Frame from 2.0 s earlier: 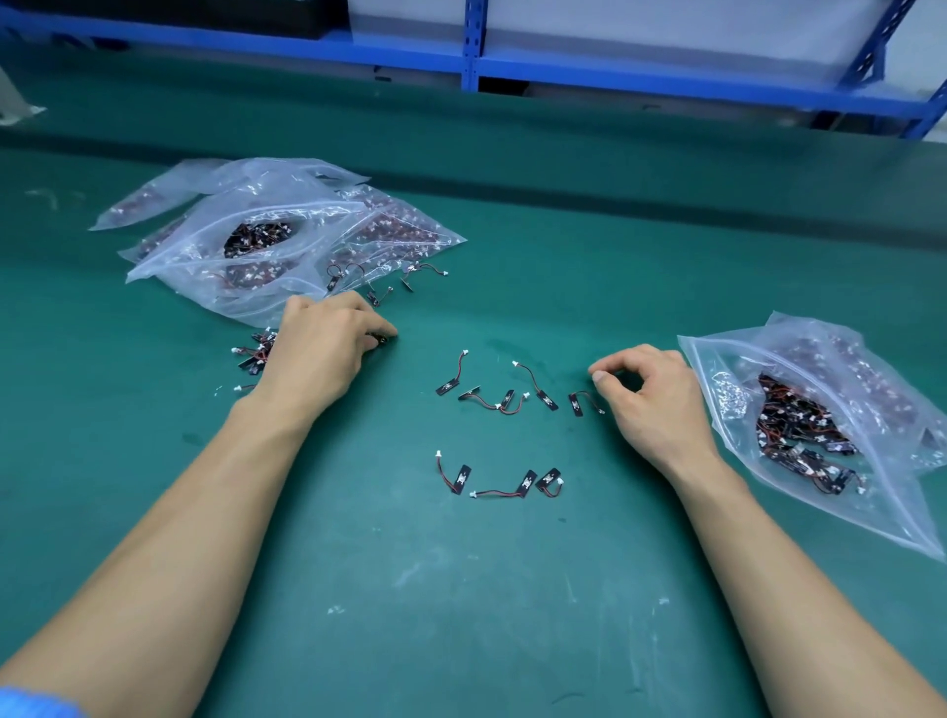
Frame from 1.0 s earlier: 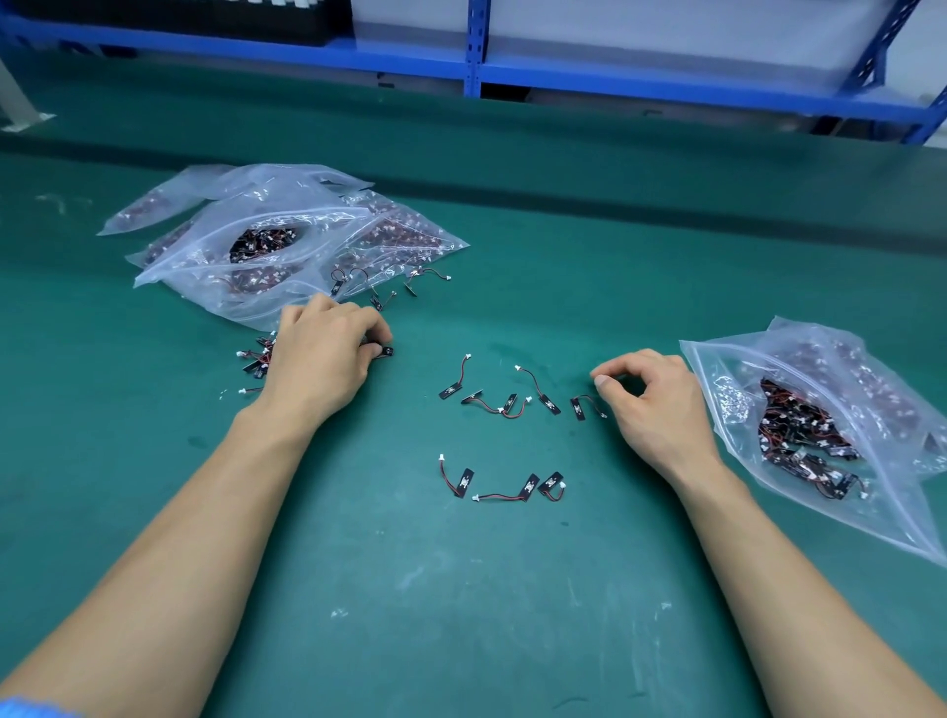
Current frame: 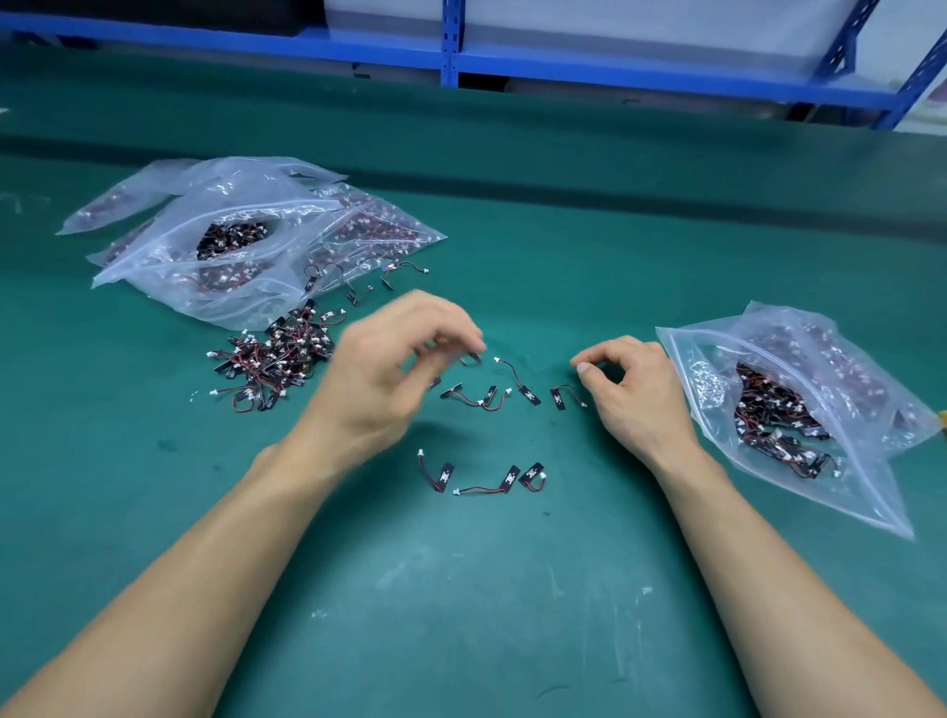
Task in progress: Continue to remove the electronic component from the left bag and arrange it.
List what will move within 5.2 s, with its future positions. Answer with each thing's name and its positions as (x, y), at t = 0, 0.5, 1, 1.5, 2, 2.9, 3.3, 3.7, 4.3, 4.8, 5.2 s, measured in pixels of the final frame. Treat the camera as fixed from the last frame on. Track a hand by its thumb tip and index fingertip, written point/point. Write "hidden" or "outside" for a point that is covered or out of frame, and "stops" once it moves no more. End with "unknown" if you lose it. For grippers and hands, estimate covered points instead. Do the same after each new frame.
small black board with red wire: (468, 357) (569, 487) stops
small black board with red wire: hidden hidden (434, 411) (417, 461) stops
left hand: (456, 338)/(473, 344) (572, 452)/(582, 423) (444, 389)/(443, 353) (422, 395)/(429, 385) (393, 358)/(412, 345) (430, 421)/(440, 355) (407, 377)/(423, 352) (397, 372)/(424, 354) stops

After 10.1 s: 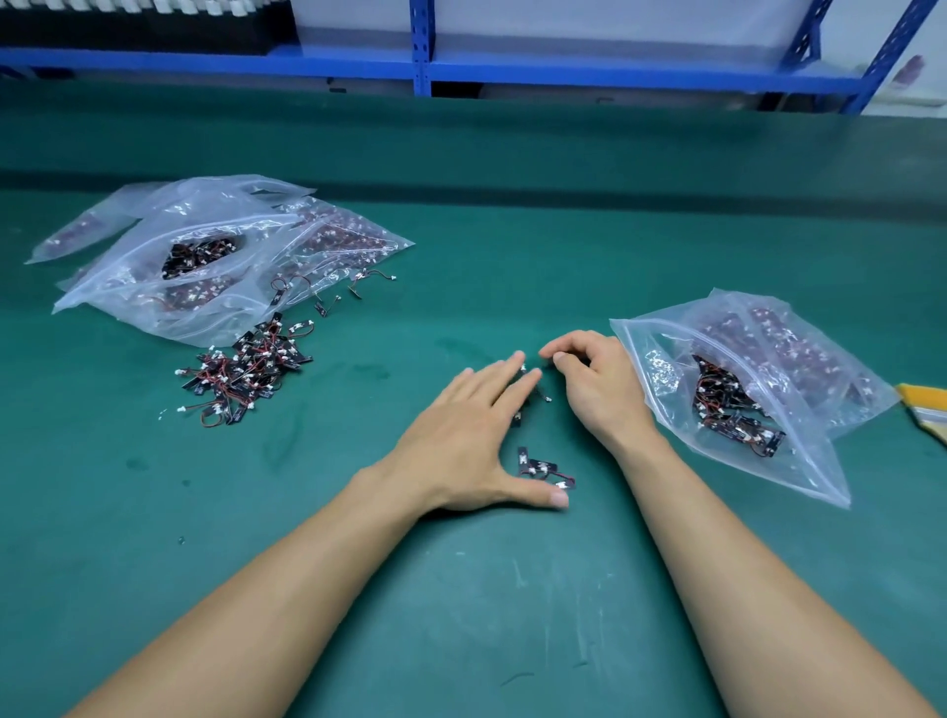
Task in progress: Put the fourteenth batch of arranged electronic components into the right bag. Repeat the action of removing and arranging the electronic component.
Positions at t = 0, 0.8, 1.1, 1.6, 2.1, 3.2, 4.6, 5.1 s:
batch of small wired components: (525, 441) (525, 435) (520, 425) (485, 431) (501, 423) (736, 375) hidden hidden
left hand: (567, 503)/(538, 364) (564, 470)/(539, 384) (536, 427)/(534, 410) (461, 462)/(457, 365) (530, 435)/(513, 423) (686, 356)/(714, 339) (658, 399)/(665, 352) (470, 400)/(472, 371)
right hand: (567, 355)/(547, 356) (566, 357)/(545, 356) (566, 359)/(544, 357) (566, 359)/(546, 358) (562, 357)/(542, 357) (564, 364)/(573, 333) unknown

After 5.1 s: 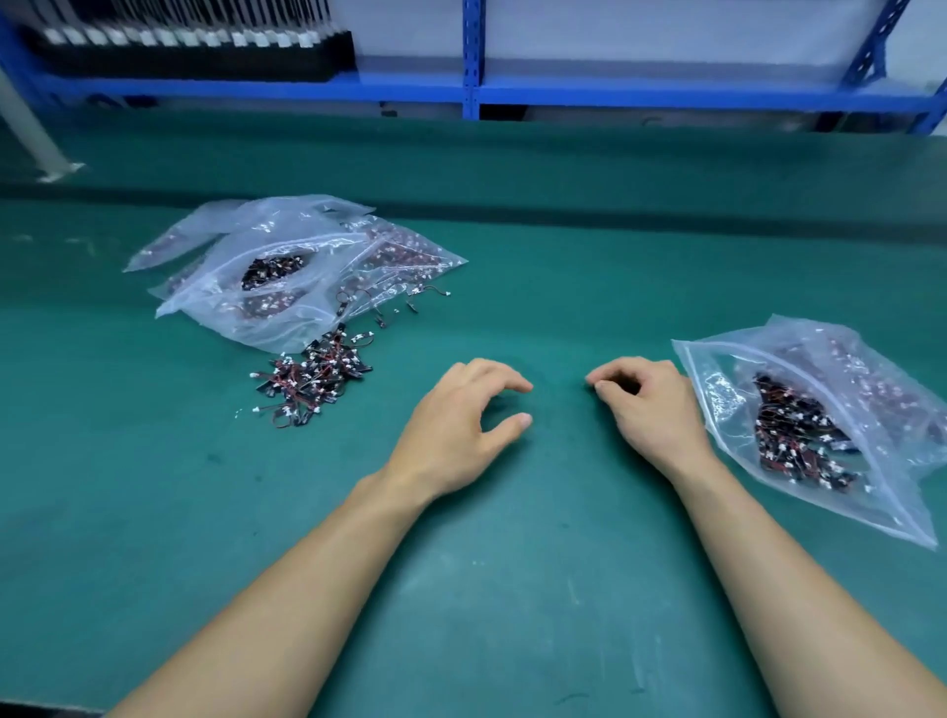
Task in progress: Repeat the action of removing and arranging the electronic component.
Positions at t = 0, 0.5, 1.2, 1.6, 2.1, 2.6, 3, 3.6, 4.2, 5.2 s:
tangled clump of wired components: (334, 360) (334, 360) (334, 360) (442, 359) (451, 365) (394, 364) (365, 347) (378, 359) (357, 360) (357, 360)
small black board with red wire: hidden hidden hidden hidden (478, 387) (469, 387) (524, 376) (526, 378) (525, 382) (540, 379)
left hand: (526, 416)/(528, 387) (479, 391)/(443, 347) (486, 392)/(455, 340) (501, 403)/(511, 356) (437, 377)/(459, 350) (403, 372)/(406, 355) (374, 341)/(376, 339) (405, 356)/(392, 333) (389, 332)/(386, 331) (475, 397)/(487, 353)
right hand: (600, 385)/(583, 383) (600, 384)/(585, 382) (599, 384)/(585, 382) (599, 385)/(586, 383) (589, 386)/(575, 383) (463, 401)/(459, 376) (522, 379)/(523, 361) (519, 386)/(515, 370) (524, 382)/(518, 378) (531, 383)/(526, 372)

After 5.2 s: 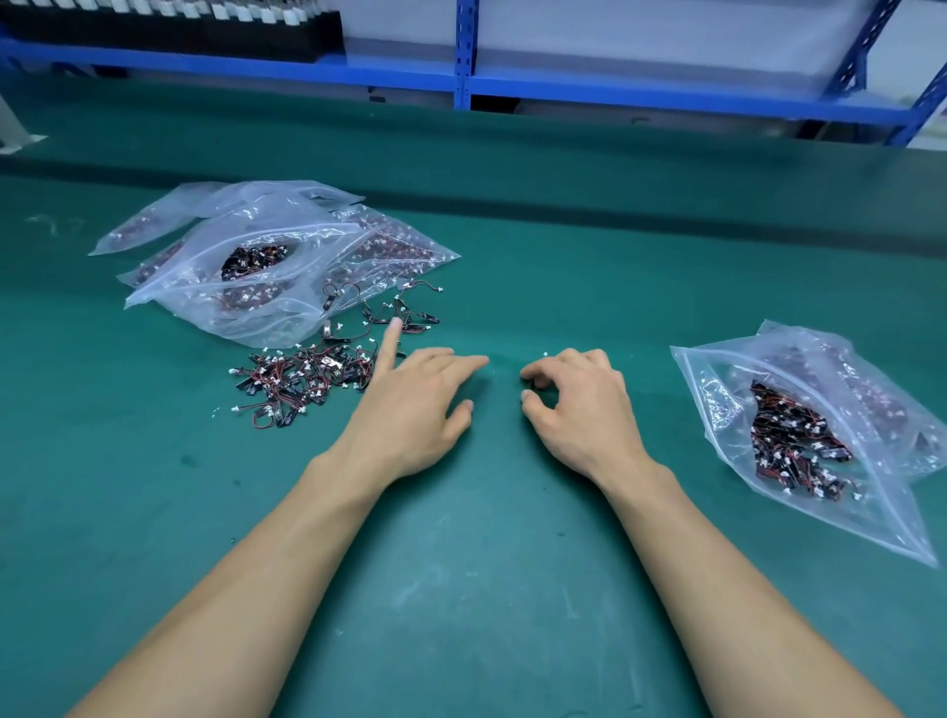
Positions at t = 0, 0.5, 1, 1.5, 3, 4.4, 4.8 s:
small black board with red wire: hidden (485, 385) (510, 393) (511, 394) (518, 402) stops
left hand: (469, 399)/(482, 353) (470, 403)/(489, 364) (468, 390)/(465, 366) (452, 396)/(465, 357) (398, 323)/(396, 327) (352, 374)/(384, 351) (371, 374)/(393, 360)
right hand: (526, 386)/(521, 373) (521, 386)/(514, 376) (549, 392)/(535, 389) (515, 393)/(509, 378) (529, 374)/(527, 365) (558, 368)/(547, 358) (552, 368)/(541, 359)

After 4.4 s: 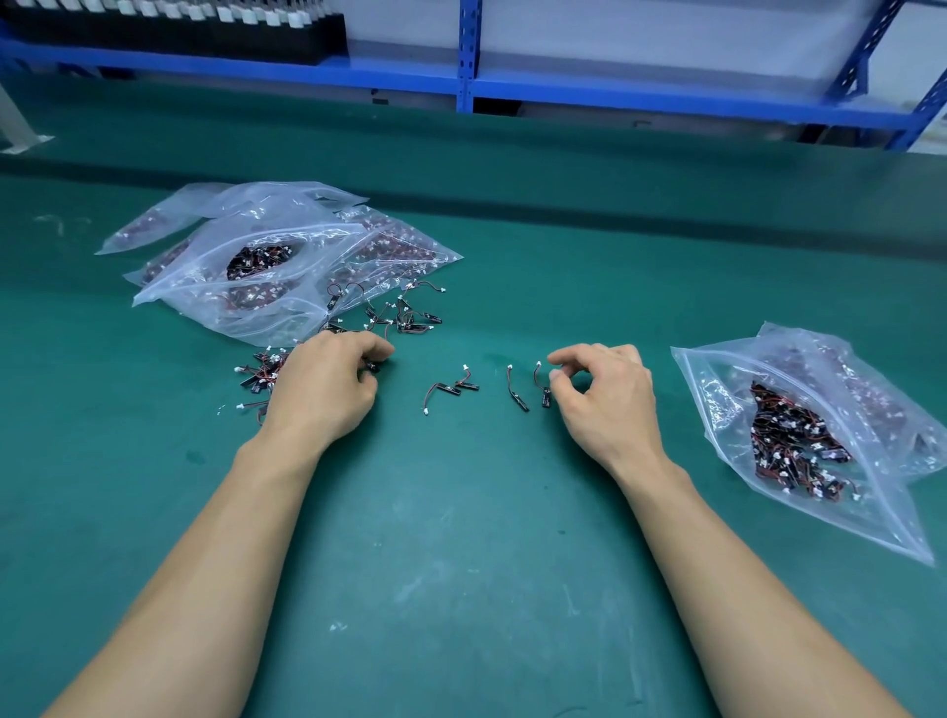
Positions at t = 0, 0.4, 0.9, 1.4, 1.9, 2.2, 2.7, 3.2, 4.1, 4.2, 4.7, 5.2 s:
small black board with red wire: (468, 385) (468, 385) (468, 385) (468, 385) (468, 385) (480, 382) (483, 379) (494, 392) stops
small black board with red wire: (447, 389) (447, 389) (447, 389) (447, 389) (450, 396) (462, 411) hidden hidden (446, 387) (446, 387) hidden hidden
small black board with red wire: (373, 366) (377, 370) (399, 376) hidden hidden hidden hidden hidden (424, 388) (424, 388) hidden hidden
small bunch of wired components: (411, 318) (411, 318) (411, 318) (411, 318) (411, 318) (411, 318) (411, 318) (411, 318) (419, 277) (433, 299) (468, 422) (459, 419)
left hand: (356, 373)/(387, 350) (374, 373)/(396, 359) (396, 377)/(410, 350) (426, 389)/(429, 364) (451, 396)/(467, 386) (460, 404)/(476, 398) (474, 401)/(488, 367) (461, 379)/(473, 360) (410, 274)/(425, 265) (427, 303)/(442, 293) (464, 424)/(475, 404) (459, 415)/(466, 389)
right hand: (559, 368)/(549, 358) (553, 368)/(543, 359) (552, 368)/(541, 362) (550, 369)/(541, 363) (550, 371)/(539, 364) (550, 371)/(539, 364) (552, 369)/(541, 361) (557, 369)/(545, 361) (562, 367)/(550, 355) (562, 368)/(548, 357) (555, 366)/(543, 357) (478, 430)/(483, 428)

